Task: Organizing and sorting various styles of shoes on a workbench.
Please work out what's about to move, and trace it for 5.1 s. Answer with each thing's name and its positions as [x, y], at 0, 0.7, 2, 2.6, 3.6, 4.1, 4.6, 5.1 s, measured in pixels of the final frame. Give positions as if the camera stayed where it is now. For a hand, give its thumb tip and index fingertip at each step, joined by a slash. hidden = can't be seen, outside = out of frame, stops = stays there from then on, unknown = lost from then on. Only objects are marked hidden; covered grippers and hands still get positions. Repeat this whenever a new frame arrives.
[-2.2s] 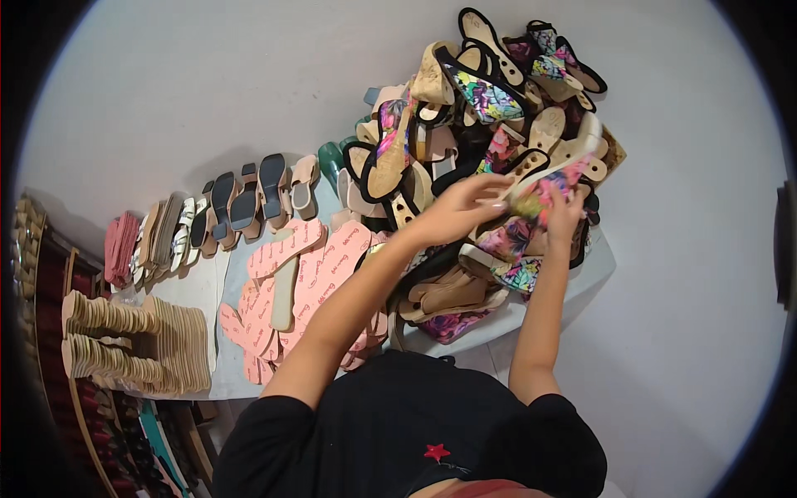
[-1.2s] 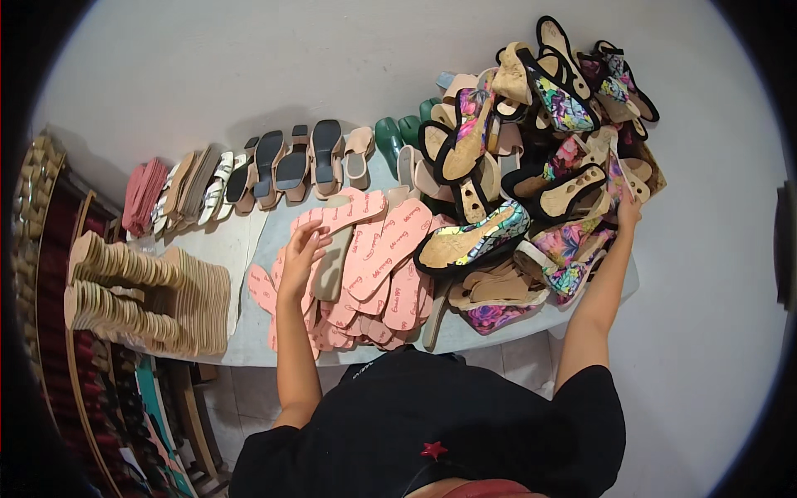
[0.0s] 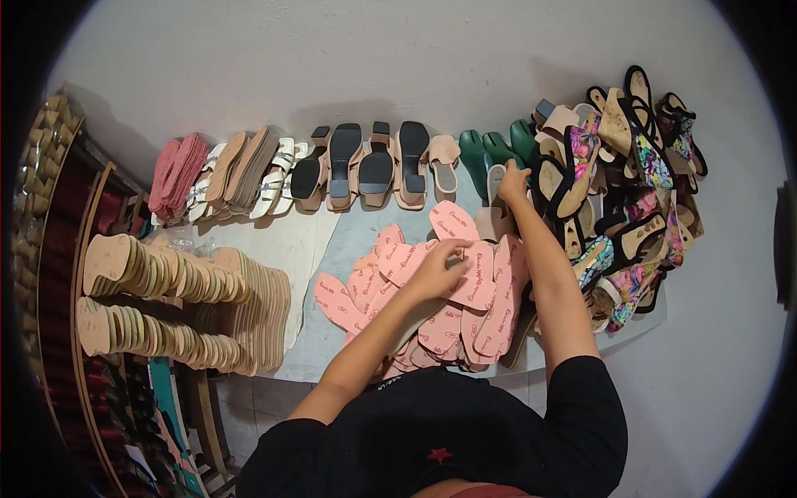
beige block-heel mule: [498, 197] [456, 140] [450, 164] stops
beige block-heel mule: hidden hidden hidden [537, 210] [525, 213] [547, 204] [484, 214] [452, 219]
pink floral wedge with black trim: [578, 168] [578, 168] [578, 168] [592, 153] [661, 191] [615, 166] [580, 157] [571, 162]
left hand: [469, 267]/[470, 247] [458, 182]/[450, 142] [444, 190]/[447, 167] [521, 212]/[521, 197] [527, 215]/[520, 197] [537, 201]/[536, 179] [446, 213]/[422, 197] [405, 224]/[381, 214]
right hand: [506, 182]/[511, 166] [474, 136]/[472, 99] [461, 172]/[465, 164] [587, 190]/[589, 170] [665, 217]/[676, 208] [636, 200]/[642, 188] [614, 182]/[614, 164] [608, 177]/[606, 160]

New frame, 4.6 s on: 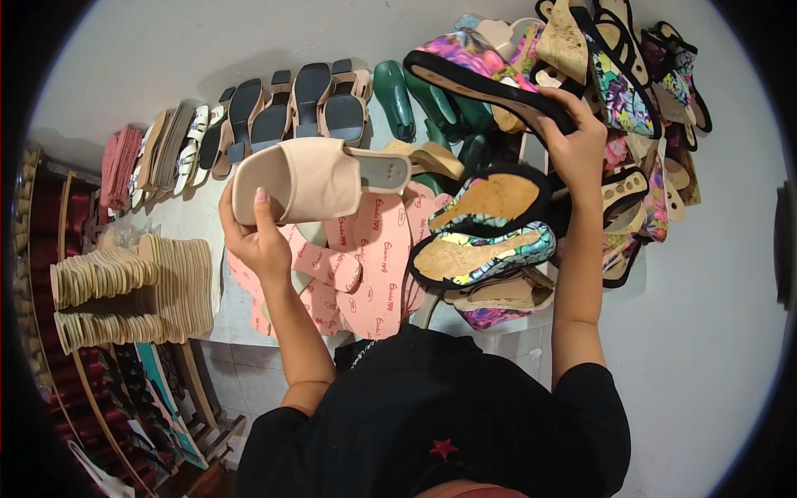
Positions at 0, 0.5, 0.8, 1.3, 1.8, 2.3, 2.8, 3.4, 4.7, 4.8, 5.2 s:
beige block-heel mule: [321, 178] [285, 190] [263, 212] [250, 252] [194, 198] [200, 163] [207, 122] stops
pink floral wedge with black trim: [486, 81] [457, 89] [449, 193] [441, 189] stops
left hand: [258, 190]/[238, 176] [225, 208]/[209, 199] [216, 231]/[202, 224] [225, 256]/[205, 240] [224, 240]/[229, 212] [248, 219]/[216, 182] [231, 158]/[209, 137] [223, 162]/[212, 144] [336, 195]/[332, 174] [338, 197]/[337, 176] [327, 192]/[328, 176]
right hand: [547, 117]/[546, 91] [528, 109]/[518, 83] [484, 176]/[476, 151] [343, 240]/[313, 195] [239, 218]/[254, 200] [211, 183]/[251, 162] [218, 134]/[236, 118] [213, 144]/[228, 124] [472, 64]/[480, 77] [477, 61]/[480, 74] [485, 59]/[483, 58]

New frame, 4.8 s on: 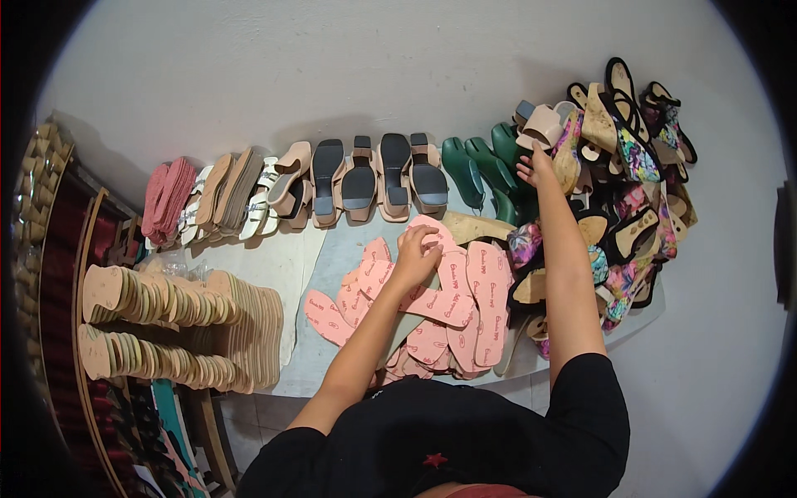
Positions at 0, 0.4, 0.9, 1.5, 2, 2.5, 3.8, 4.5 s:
beige block-heel mule: [290, 174] [290, 174] [290, 174] [290, 174] [290, 174] [290, 174] [292, 202] [292, 198]
beige block-heel mule: [540, 128] [544, 123] [442, 130] [317, 238] [336, 224] [363, 189] [288, 169] [286, 168]
left hand: [440, 249]/[437, 232] [432, 245]/[428, 232] [407, 200]/[398, 183] [321, 252]/[342, 246] [332, 239]/[347, 234] [283, 223]/[285, 222] [303, 203]/[281, 198] [304, 200]/[274, 197]
right hand: [531, 139]/[529, 150] [534, 137]/[531, 136] [453, 170]/[452, 164] [351, 231]/[353, 220] [349, 200]/[346, 210] [371, 168]/[369, 175] [300, 149]/[317, 146] [330, 157]/[344, 151]

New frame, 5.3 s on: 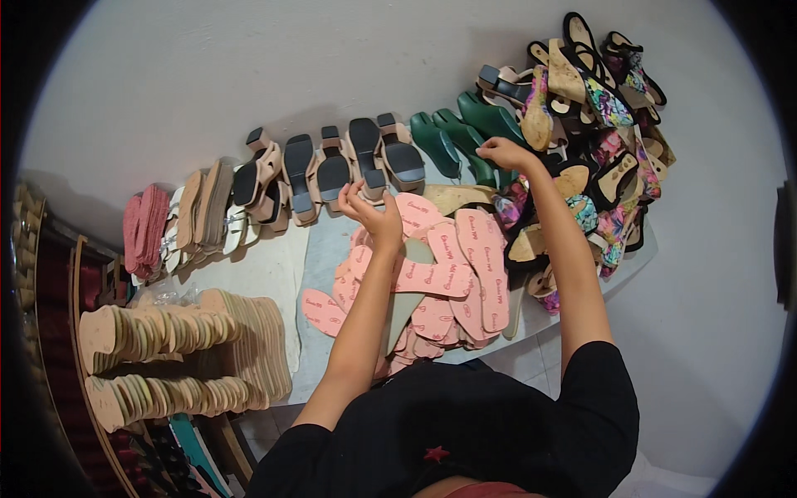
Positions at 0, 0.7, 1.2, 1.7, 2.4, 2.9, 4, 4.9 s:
pink floral wedge with black trim: [512, 204] [525, 190] [530, 222] [515, 222] [507, 245] [503, 244] [500, 230] [500, 230]
beige block-heel mule: hidden hidden [558, 159] [559, 153] [565, 165] [594, 188] [602, 206] [599, 207]
blue patterned wedge with black trim: [548, 233] [548, 233] [548, 233] [548, 233] [548, 233] [548, 233] [559, 286] [469, 261]
blue patterned wedge with black trim: [563, 187] [563, 187] [563, 187] [563, 187] [545, 203] [520, 191] [548, 212] [548, 212]
left hand: [386, 193]/[361, 181] [524, 222]/[507, 185] [520, 234]/[512, 219] [513, 226]/[502, 203] [541, 220]/[528, 180] [527, 207]/[499, 172] [541, 335]/[545, 280] [409, 288]/[438, 267]
right hand: [479, 148]/[485, 148] [546, 147]/[557, 148] [557, 146]/[566, 143] [559, 141]/[558, 148] [571, 149]/[573, 158] [599, 164]/[593, 171] [613, 204]/[602, 193] [613, 209]/[596, 201]

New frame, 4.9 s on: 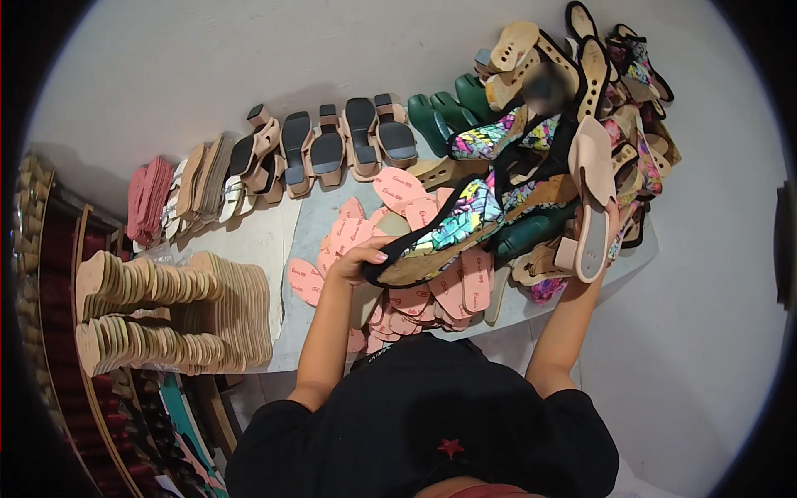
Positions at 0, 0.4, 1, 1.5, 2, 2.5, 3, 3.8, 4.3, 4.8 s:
beige block-heel mule: [590, 193] [579, 186] [606, 224] [476, 155] [439, 171] [476, 182] [491, 177] [504, 181] [451, 204] [425, 237]
blue patterned wedge with black trim: [442, 233] [457, 162] [584, 135] [587, 128] [592, 129] [663, 140] [640, 141] [654, 139] [663, 143] [663, 143]
left hand: [383, 257]/[416, 240] [417, 201]/[439, 172] [551, 155]/[562, 143] [476, 192]/[472, 186] [443, 211]/[442, 195] [472, 215]/[472, 209] [502, 204]/[498, 195] [518, 192]/[508, 177] [469, 223]/[457, 204] [442, 258]/[442, 244]
right hand: [606, 196]/[587, 186] [599, 189]/[579, 175] [622, 233]/[614, 212] [543, 160]/[541, 137] [571, 143]/[565, 120] [662, 120]/[660, 137] [651, 115]/[649, 125] [658, 119]/[662, 118] [554, 139]/[544, 123] [530, 101]/[539, 82]

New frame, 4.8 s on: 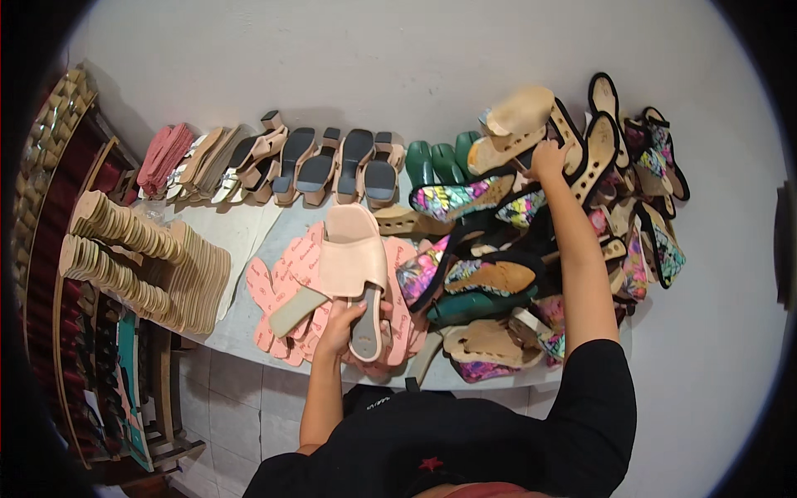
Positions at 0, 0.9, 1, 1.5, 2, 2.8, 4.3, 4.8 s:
beige block-heel mule: [356, 276] [334, 250] [336, 249] [344, 245] [320, 247] [271, 164] [289, 152] [262, 194]
beige block-heel mule: [528, 154] [541, 153] [548, 148] [589, 94] [480, 136] [400, 154] [346, 198] [380, 193]
left hand: [363, 302]/[373, 289] [347, 273]/[353, 265] [348, 272]/[355, 264] [357, 289]/[365, 267] [329, 270]/[337, 266] [287, 211]/[271, 187] [296, 172]/[280, 157] [216, 198]/[223, 181]
right hand: [529, 172]/[545, 154] [539, 171]/[564, 143] [549, 161]/[573, 138] [588, 124]/[623, 132] [522, 144]/[487, 156] [419, 138]/[393, 154] [357, 177]/[352, 191] [391, 201]/[391, 205]

